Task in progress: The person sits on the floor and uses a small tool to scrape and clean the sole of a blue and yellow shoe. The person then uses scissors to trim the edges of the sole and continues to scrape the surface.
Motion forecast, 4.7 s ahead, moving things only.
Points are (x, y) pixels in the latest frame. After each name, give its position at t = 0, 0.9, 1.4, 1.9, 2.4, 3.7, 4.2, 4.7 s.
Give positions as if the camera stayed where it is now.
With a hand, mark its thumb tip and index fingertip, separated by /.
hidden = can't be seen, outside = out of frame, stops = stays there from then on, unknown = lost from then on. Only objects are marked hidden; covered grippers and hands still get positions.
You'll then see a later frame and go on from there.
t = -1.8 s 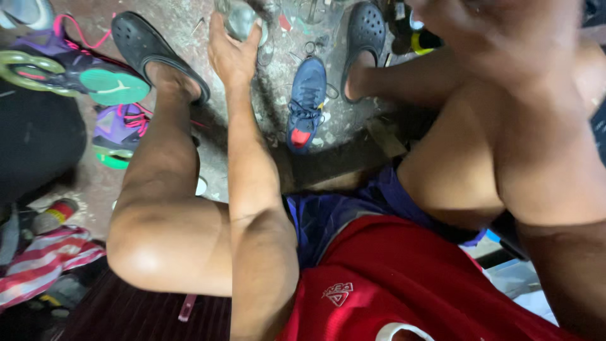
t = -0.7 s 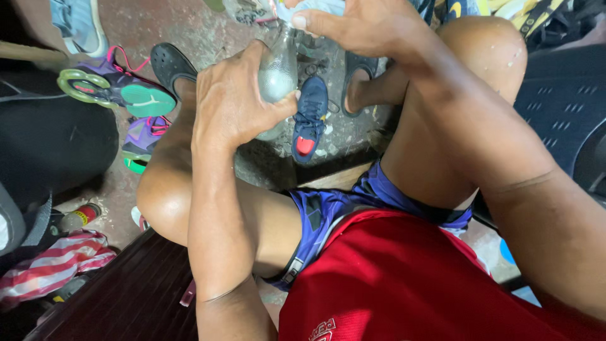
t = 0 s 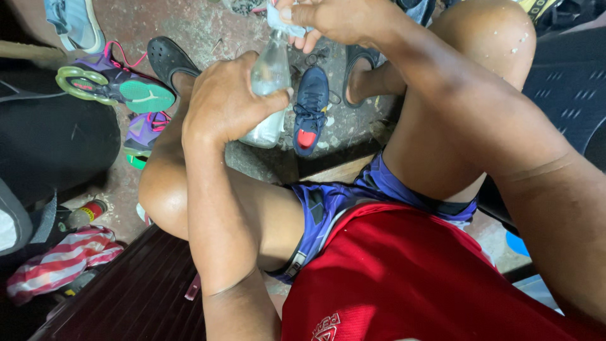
clear glass bottle: (270, 90) (264, 35) (264, 20) outside stops
small white cloth: (285, 19) hidden hidden hidden hidden (455, 31) (391, 38) (357, 46)
blue and yellow sneaker: (310, 110) (310, 110) (310, 110) (310, 110) (325, 92) (403, 127) (376, 122) (349, 124)
left hand: (285, 95)/(260, 79) (265, 46)/(234, 19) (274, 52)/(251, 29) (276, 64)/(250, 56) (326, 128)/(300, 133) (297, 104)/(279, 45) (318, 93)/(305, 43) (308, 81)/(305, 42)

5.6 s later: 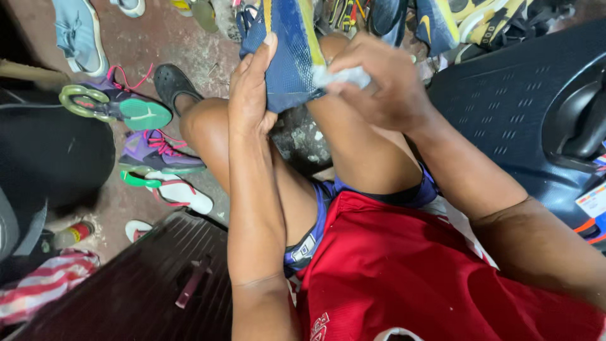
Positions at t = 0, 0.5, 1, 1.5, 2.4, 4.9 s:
small white cloth: (341, 78) (316, 94) (321, 78) (307, 51) (316, 78) hidden
blue and yellow sneaker: (286, 49) (275, 57) (284, 72) (292, 75) (281, 77) (289, 82)
left hand: (267, 48)/(283, 48) (269, 52)/(279, 51) (270, 51)/(281, 55) (271, 52)/(279, 53) (260, 49)/(277, 48) (278, 63)/(279, 44)
right hand: (323, 98)/(326, 80) (304, 96)/(309, 81) (318, 89)/(320, 80) (314, 72)/(311, 61) (321, 89)/(319, 77) unknown

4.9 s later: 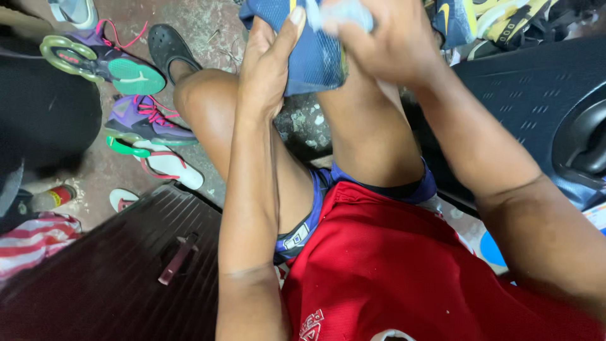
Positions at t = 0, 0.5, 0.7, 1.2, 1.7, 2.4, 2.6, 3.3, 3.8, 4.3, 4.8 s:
small white cloth: hidden hidden (352, 47) (362, 41) outside (355, 39) (367, 10) (349, 57) (332, 111) (310, 65) (334, 84)
blue and yellow sneaker: (303, 43) (307, 15) (301, 3) (304, 11) (306, 14) (292, 20) (323, 15) (302, 84) (300, 95) (304, 101) (279, 85)
left hand: (294, 17)/outside (307, 33)/(303, 5) (306, 34)/(299, 3) (299, 35)/(295, 7) (303, 34)/(300, 7) (299, 31)/(292, 20) (349, 76)/(319, 13) (294, 71)/(296, 65) (268, 55)/(284, 59) (260, 56)/(277, 53) (258, 70)/(272, 64)

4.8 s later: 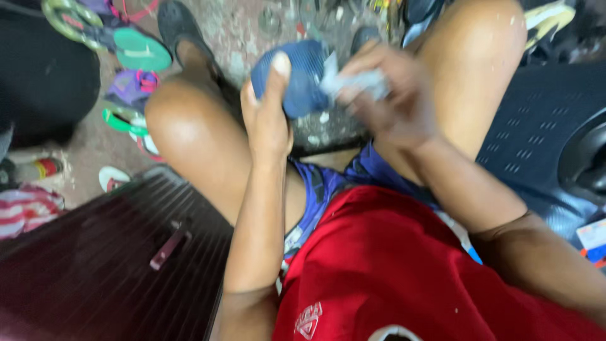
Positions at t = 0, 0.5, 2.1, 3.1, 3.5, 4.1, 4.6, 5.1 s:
small white cloth: (352, 82) (348, 63) hidden hidden hidden outside outside hidden
blue and yellow sneaker: (294, 78) (299, 88) outside outside outside outside (261, 2) (343, 4)
dark metal scissors: hidden hidden (326, 60) (323, 54) (318, 59) (317, 55) outside (428, 54)
left hand: (276, 59)/(289, 55) (290, 103)/(279, 81) (115, 11)/outside outside/(182, 16) (186, 9)/(184, 25) (173, 13)/(188, 26) (242, 25)/(247, 32) (333, 32)/(328, 40)
right hand: (344, 78)/(347, 69) (340, 63)/(346, 58) (381, 23)/(388, 24) (318, 59)/(332, 52) (309, 66)/(315, 56) (315, 29)/(315, 37) outside (385, 52)/(407, 47)

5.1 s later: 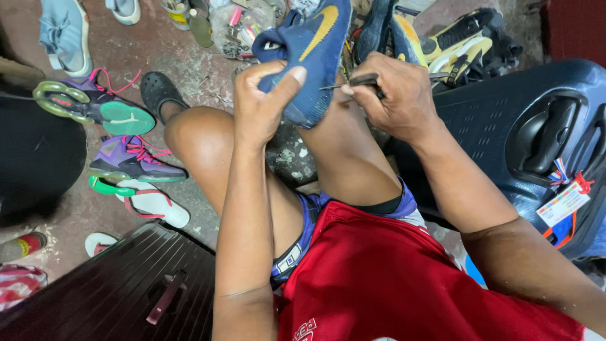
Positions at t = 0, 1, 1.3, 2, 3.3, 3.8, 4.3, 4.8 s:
blue and yellow sneaker: (308, 57) (313, 60) (309, 65) (303, 79) (292, 81) stops
dark metal scissors: (371, 82) (371, 95) (377, 87) (368, 84) (344, 83) (342, 90) (343, 91) (339, 93)
left hand: (303, 77)/(300, 83) (311, 73)/(304, 85) (307, 73)/(301, 86) (306, 83)/(306, 80) (282, 62)/(291, 66) (280, 64)/(291, 64) stops
right hand: (344, 87)/(360, 81) (342, 107)/(362, 93) (335, 98)/(361, 92) (340, 96)/(355, 92) (324, 97)/(336, 95) (318, 98)/(332, 95) (316, 97)/(331, 94) (311, 104)/(324, 93)

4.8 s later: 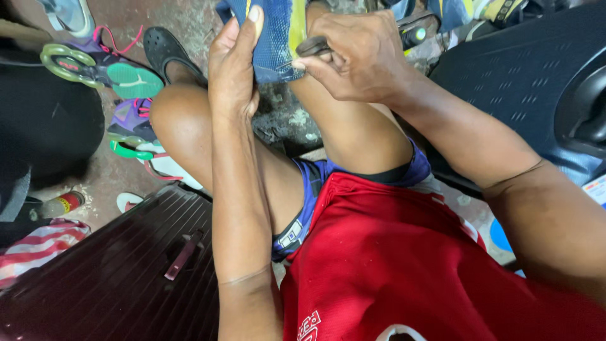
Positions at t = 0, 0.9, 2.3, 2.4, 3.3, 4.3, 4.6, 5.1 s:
blue and yellow sneaker: (275, 38) (274, 39) (272, 37) (268, 38) (223, 48) outside outside (246, 15)
dark metal scissors: (322, 47) (320, 46) (359, 24) (335, 6) (277, 31) outside (321, 17) (337, 3)
left hand: (254, 12)/(270, 8) (251, 11)/(267, 8) (241, 11)/(256, 5) (223, 13)/(240, 0) (175, 32)/(193, 24) (271, 68)/(257, 23) (255, 44)/(238, 15) (249, 40)/(242, 19)
right hand: (297, 62)/(312, 47) (298, 60)/(314, 53) (337, 44)/(347, 36) (347, 16)/(357, 11) (276, 38)/(276, 27) (298, 49)/outside (290, 77)/outside (317, 4)/outside

